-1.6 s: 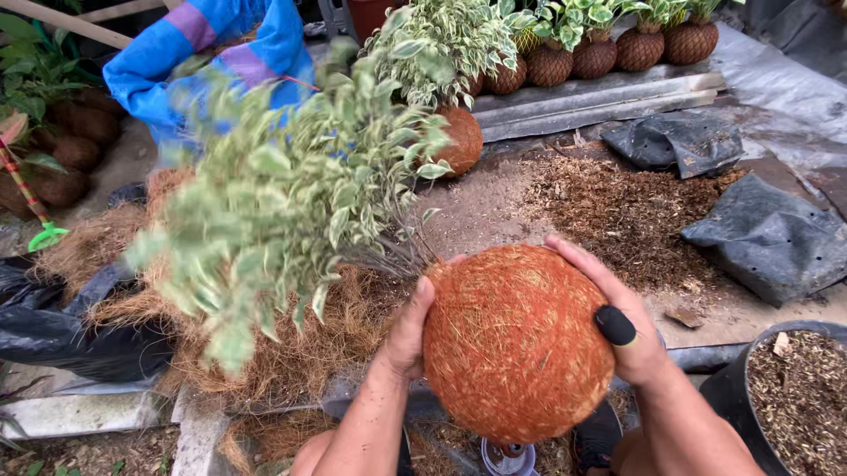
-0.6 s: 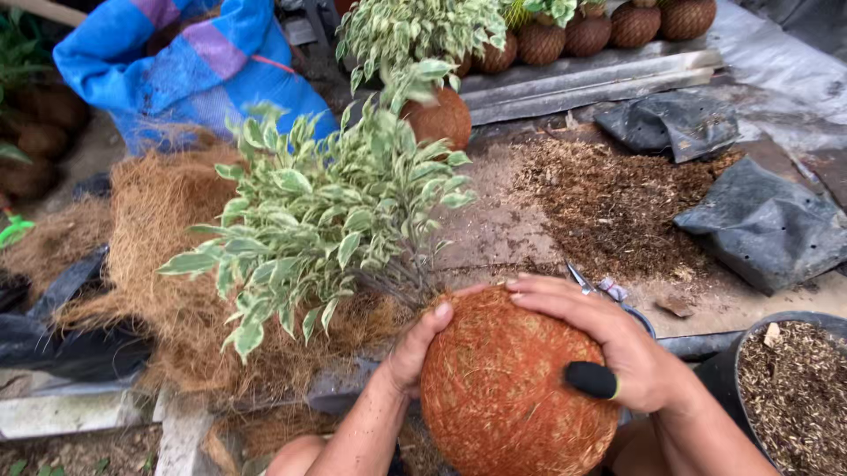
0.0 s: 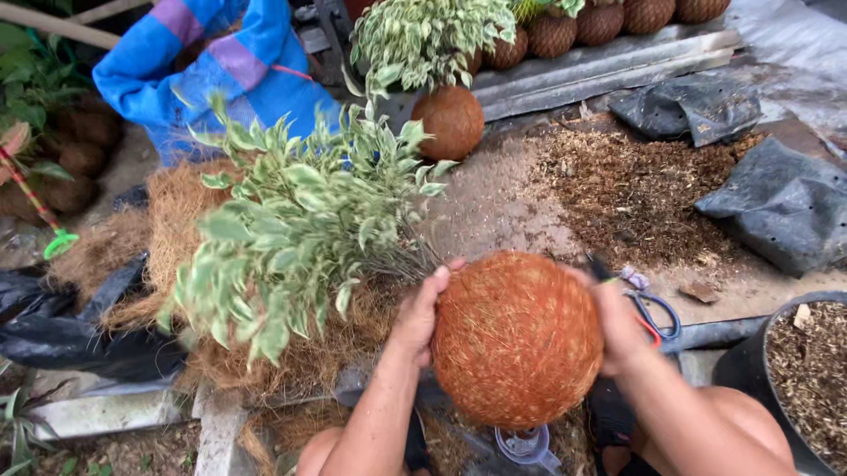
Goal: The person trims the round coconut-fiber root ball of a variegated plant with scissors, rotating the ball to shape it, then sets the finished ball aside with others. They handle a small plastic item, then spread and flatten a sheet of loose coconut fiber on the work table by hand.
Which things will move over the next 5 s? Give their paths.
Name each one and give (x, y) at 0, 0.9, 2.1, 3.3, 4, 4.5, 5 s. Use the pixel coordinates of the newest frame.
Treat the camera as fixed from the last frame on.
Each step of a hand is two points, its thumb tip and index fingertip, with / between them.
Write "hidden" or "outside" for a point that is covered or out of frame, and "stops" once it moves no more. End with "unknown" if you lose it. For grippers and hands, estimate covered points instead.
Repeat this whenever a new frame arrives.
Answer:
variegated plant with large coconut-fiber root ball: (516, 338) (500, 276) (514, 256) (546, 258) (525, 282) (512, 289) (521, 288)
left hand: (441, 269)/(463, 264) (395, 270)/(455, 252) (411, 253)/(471, 224) (399, 249)/(464, 233) (431, 248)/(436, 225) (415, 257)/(437, 240) (412, 257)/(466, 256)
right hand: (606, 258)/(547, 269) (589, 230)/(530, 229) (619, 210)/(563, 199) (665, 233)/(589, 219) (592, 222)/(556, 228) (567, 220)/(542, 228) (604, 240)/(563, 223)

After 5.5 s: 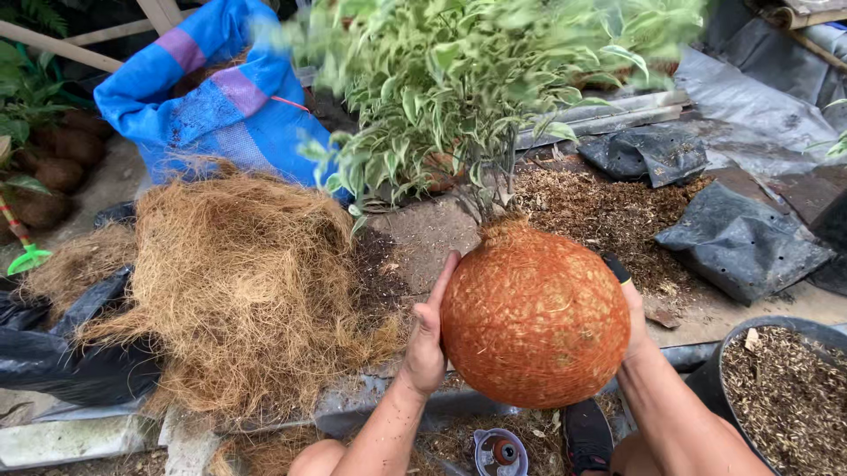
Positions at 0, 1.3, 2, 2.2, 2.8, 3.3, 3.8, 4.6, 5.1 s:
variegated plant with large coconut-fiber root ball: (535, 317) (511, 265) (505, 272) (493, 265) (506, 264) (495, 260) (501, 253) (448, 244) (429, 250)
left hand: (414, 306)/(453, 255) (379, 275)/(434, 247) (393, 273)/(449, 246) (396, 271)/(447, 238) (404, 268)/(449, 246) (377, 273)/(432, 236) (408, 265)/(457, 231) (391, 254)/(429, 219) (396, 248)/(435, 215)
right hand: (610, 263)/(569, 262) (613, 234)/(549, 218) (602, 219)/(537, 215) (602, 218)/(544, 207) (608, 230)/(561, 211) (611, 214)/(558, 196) (557, 213)/(559, 179) (447, 227)/(475, 183) (444, 241)/(447, 157)

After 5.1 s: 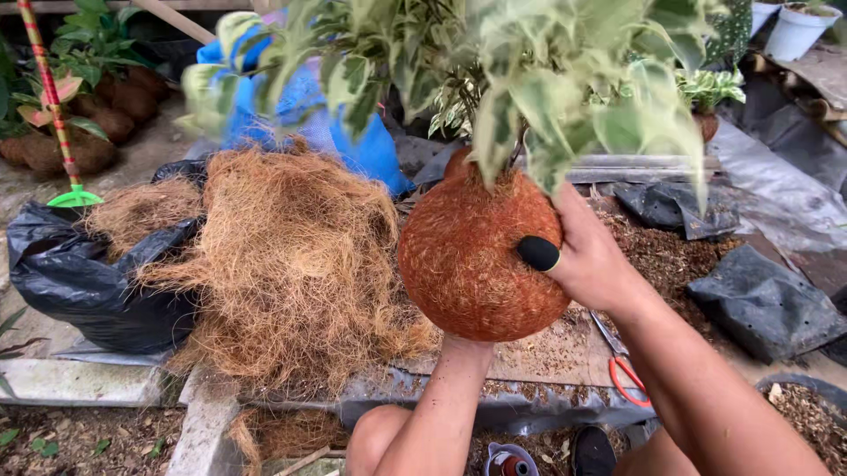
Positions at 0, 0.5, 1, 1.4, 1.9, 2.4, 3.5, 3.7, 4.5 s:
variegated plant with large coconut-fiber root ball: (484, 255) (502, 259) (486, 250) (480, 247) (499, 243) (615, 283) (555, 332) (552, 332) (532, 306)
left hand: (443, 250)/(485, 227) (448, 258)/(492, 235) (429, 258)/(466, 224) (429, 259)/(470, 227) (438, 265)/(478, 233) (499, 263)/(523, 245) (473, 254)/(506, 253) (459, 260)/(509, 259) (438, 282)/(483, 272)
right hand: (523, 244)/(529, 170) (551, 209)/(536, 177) (489, 266)/(543, 168) (483, 284)/(553, 181) (604, 224)/(567, 203) (697, 272)/(663, 246) (595, 289)/(557, 290) (592, 290)/(552, 292) (630, 287)/(565, 284)

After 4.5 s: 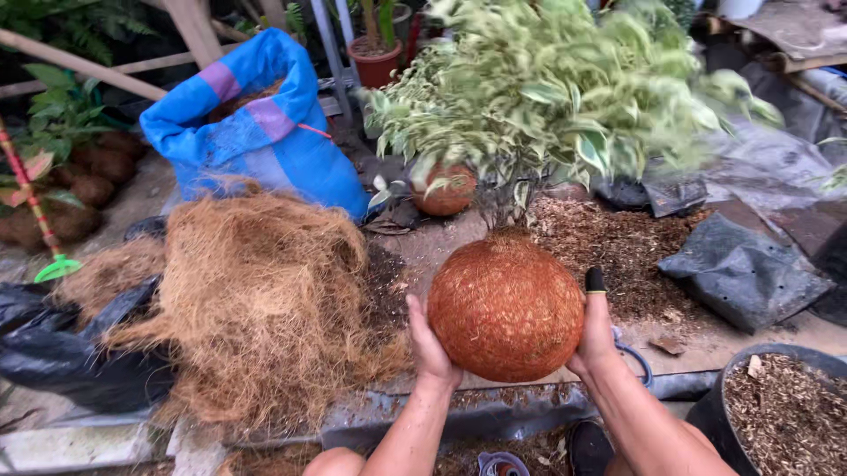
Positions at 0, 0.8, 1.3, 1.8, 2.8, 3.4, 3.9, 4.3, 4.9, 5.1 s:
variegated plant with large coconut-fiber root ball: (506, 308) (511, 295) (523, 293) (511, 284) (512, 286) (508, 288) (499, 278) (516, 286) (509, 279) (506, 285)
left hand: (407, 299)/(453, 281) (438, 292)/(419, 258) (503, 355)/(429, 258) (391, 279)/(437, 261) (416, 277)/(452, 252) (410, 269)/(453, 255) (396, 288)/(440, 255) (416, 269)/(467, 255) (402, 269)/(457, 248) (408, 267)/(454, 256)
right hand: (598, 275)/(539, 280) (606, 273)/(549, 261) (617, 266)/(551, 256) (607, 258)/(549, 244) (592, 258)/(557, 247) (608, 266)/(549, 249) (610, 279)/(552, 245) (624, 262)/(559, 240) (613, 261)/(550, 242) (610, 270)/(544, 248)

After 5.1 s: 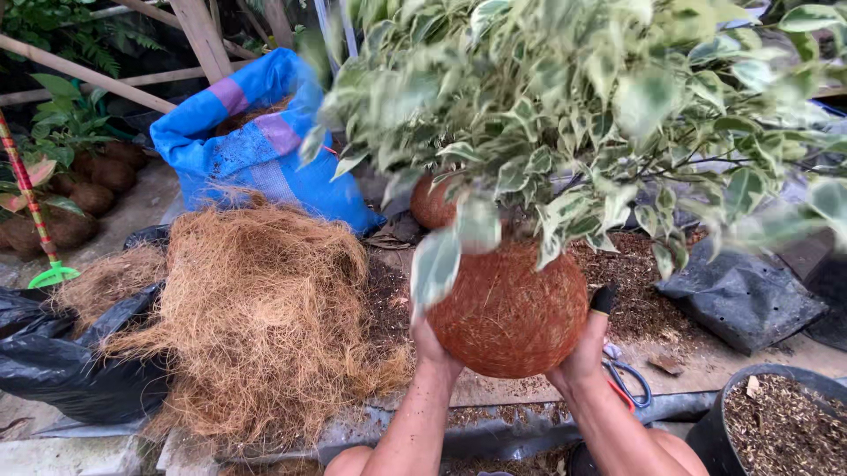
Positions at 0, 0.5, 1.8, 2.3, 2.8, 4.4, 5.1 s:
variegated plant with large coconut-fiber root ball: (507, 303) (509, 297) (596, 324) (598, 289) (542, 204) (519, 189) (519, 189)
left hand: (410, 283)/(455, 272) (423, 297)/(472, 272) (515, 306)/(570, 291) (528, 294)/(561, 292) (499, 225)/(512, 230) (479, 263)/(465, 236) (412, 321)/(402, 287)
right hand: (610, 289)/(544, 267) (604, 287)/(553, 271) (651, 268)/(648, 242) (653, 259)/(648, 239) (570, 197)/(566, 193) (544, 273)/(537, 240) (606, 319)/(620, 264)

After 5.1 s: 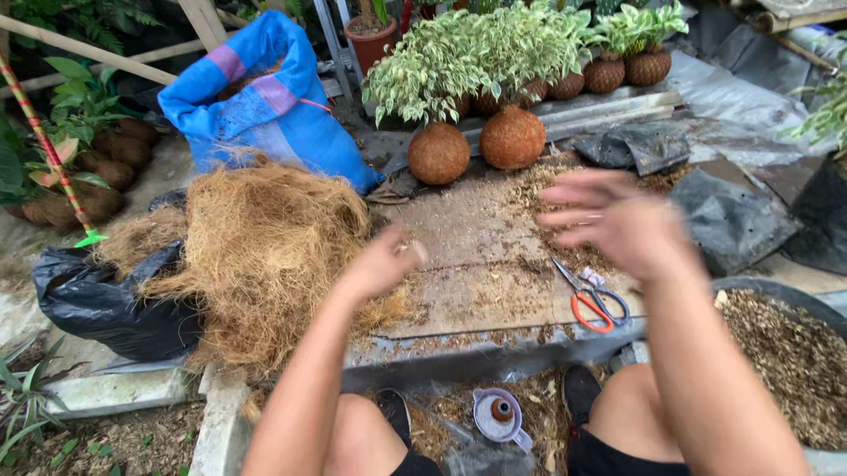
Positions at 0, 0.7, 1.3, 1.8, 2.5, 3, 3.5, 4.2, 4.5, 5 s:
left hand: (408, 260)/(400, 233) (484, 335)/(476, 295) (496, 356)/(484, 311) (495, 357)/(486, 310) (497, 356)/(489, 310) (497, 356)/(489, 309) (492, 350)/(484, 309) (480, 312)/(479, 285) (466, 267)/(452, 251) (505, 239)/(491, 218)
right hand: (572, 237)/(586, 187) (503, 335)/(497, 315) (502, 341)/(507, 327) (505, 343)/(501, 323) (508, 343)/(505, 325) (508, 344)/(504, 324) (507, 331)/(498, 306) (506, 311)/(502, 289) (514, 270)/(514, 244) (512, 249)/(489, 243)

